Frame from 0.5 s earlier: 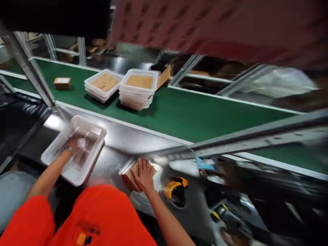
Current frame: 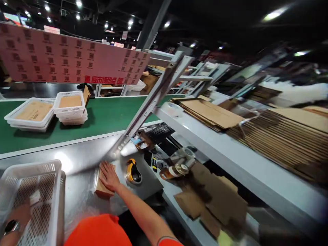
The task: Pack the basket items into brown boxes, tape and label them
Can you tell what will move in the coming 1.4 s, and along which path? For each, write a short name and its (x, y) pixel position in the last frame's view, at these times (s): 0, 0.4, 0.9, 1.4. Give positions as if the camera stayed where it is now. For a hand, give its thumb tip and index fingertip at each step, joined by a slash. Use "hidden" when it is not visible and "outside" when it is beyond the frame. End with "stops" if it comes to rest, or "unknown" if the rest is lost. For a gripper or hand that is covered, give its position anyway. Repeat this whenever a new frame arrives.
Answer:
white shipping label: (61, 194) (84, 192) (116, 189) (143, 189)
right hand: (100, 178)/(99, 166) (97, 172)/(95, 165) (123, 201)/(117, 200) (160, 212)/(147, 210)

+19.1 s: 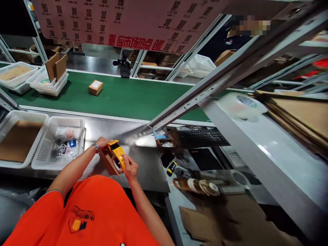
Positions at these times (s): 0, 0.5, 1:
left hand: (115, 140)/(110, 146) (103, 140)/(102, 144) (104, 141)/(105, 144)

